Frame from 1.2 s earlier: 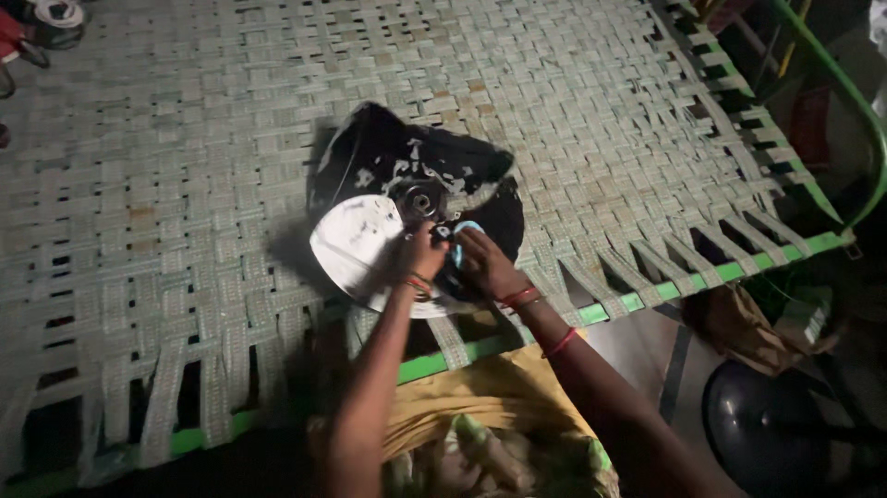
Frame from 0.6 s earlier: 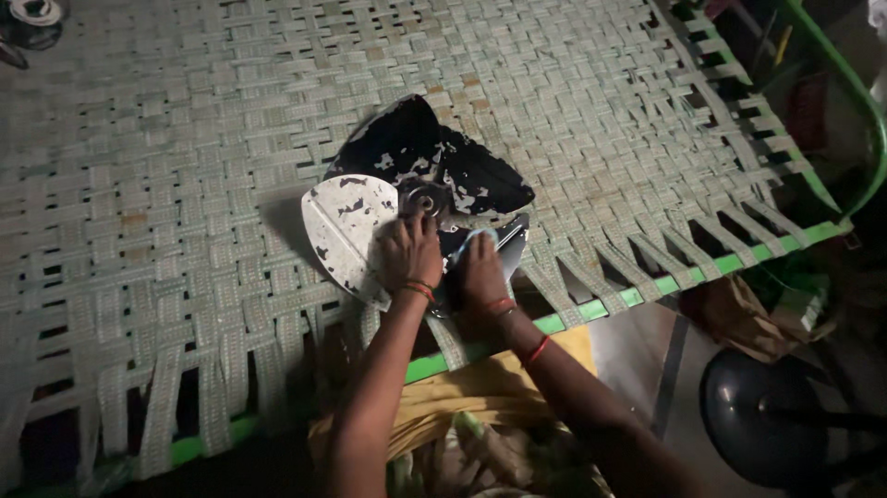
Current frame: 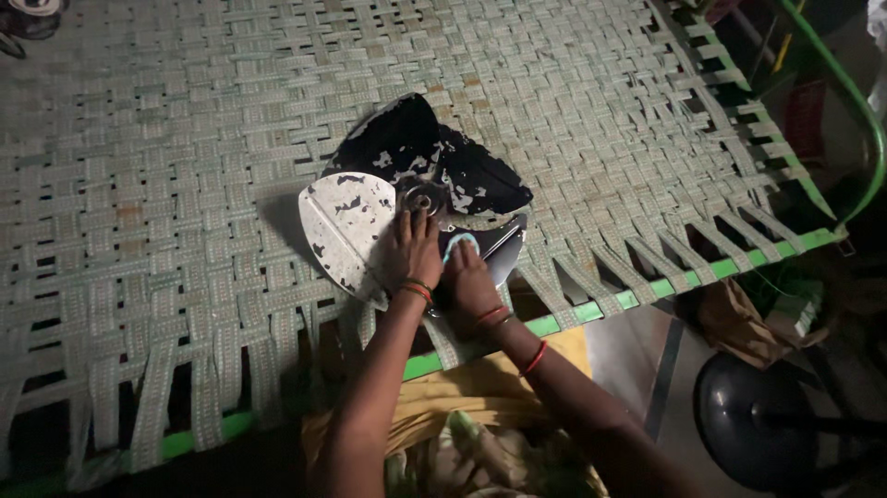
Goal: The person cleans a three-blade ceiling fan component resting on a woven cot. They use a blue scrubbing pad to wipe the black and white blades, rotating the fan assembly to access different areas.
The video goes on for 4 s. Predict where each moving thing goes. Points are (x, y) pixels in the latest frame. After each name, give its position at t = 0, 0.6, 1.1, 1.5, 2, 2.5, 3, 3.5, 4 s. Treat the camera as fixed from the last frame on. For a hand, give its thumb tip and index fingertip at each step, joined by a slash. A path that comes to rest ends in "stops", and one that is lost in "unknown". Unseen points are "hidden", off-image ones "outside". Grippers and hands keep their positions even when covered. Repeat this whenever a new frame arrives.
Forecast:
black and white fan blade assembly: (419, 202) (418, 205) (418, 205) (418, 206) (423, 208) (422, 205) (422, 208) (437, 204) (436, 211)
blue scrubbing pad: (460, 243) (485, 258) (481, 257) (455, 250) (443, 251) (450, 252) (452, 257) (459, 263) (463, 268)
left hand: (432, 244)/(432, 219) (429, 248)/(433, 222) (429, 247)/(432, 221) (430, 245)/(432, 220) (427, 241)/(427, 220) (424, 239)/(424, 219) (425, 247)/(429, 227) (441, 253)/(427, 226) (439, 257)/(430, 246)
right hand: (451, 273)/(458, 246) (468, 277)/(479, 254) (468, 287)/(478, 257) (448, 278)/(450, 255) (435, 293)/(431, 265) (457, 281)/(449, 256) (455, 288)/(448, 267) (448, 304)/(450, 268) (463, 300)/(459, 272)

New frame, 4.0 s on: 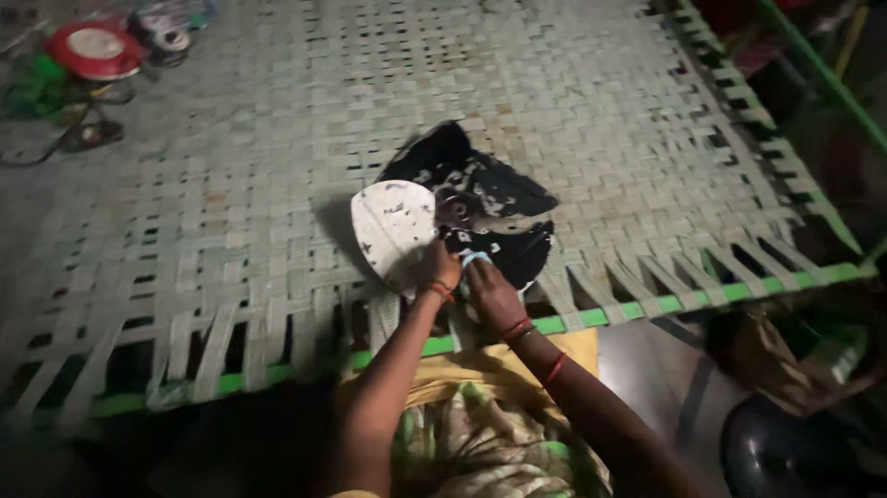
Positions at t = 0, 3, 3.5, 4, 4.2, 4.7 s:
black and white fan blade assembly: (456, 212) (582, 148) stops
blue scrubbing pad: (474, 260) (539, 266) (543, 264) stops
right hand: (473, 290)/(470, 263) (527, 280)/(538, 259) (525, 280)/(539, 263) stops

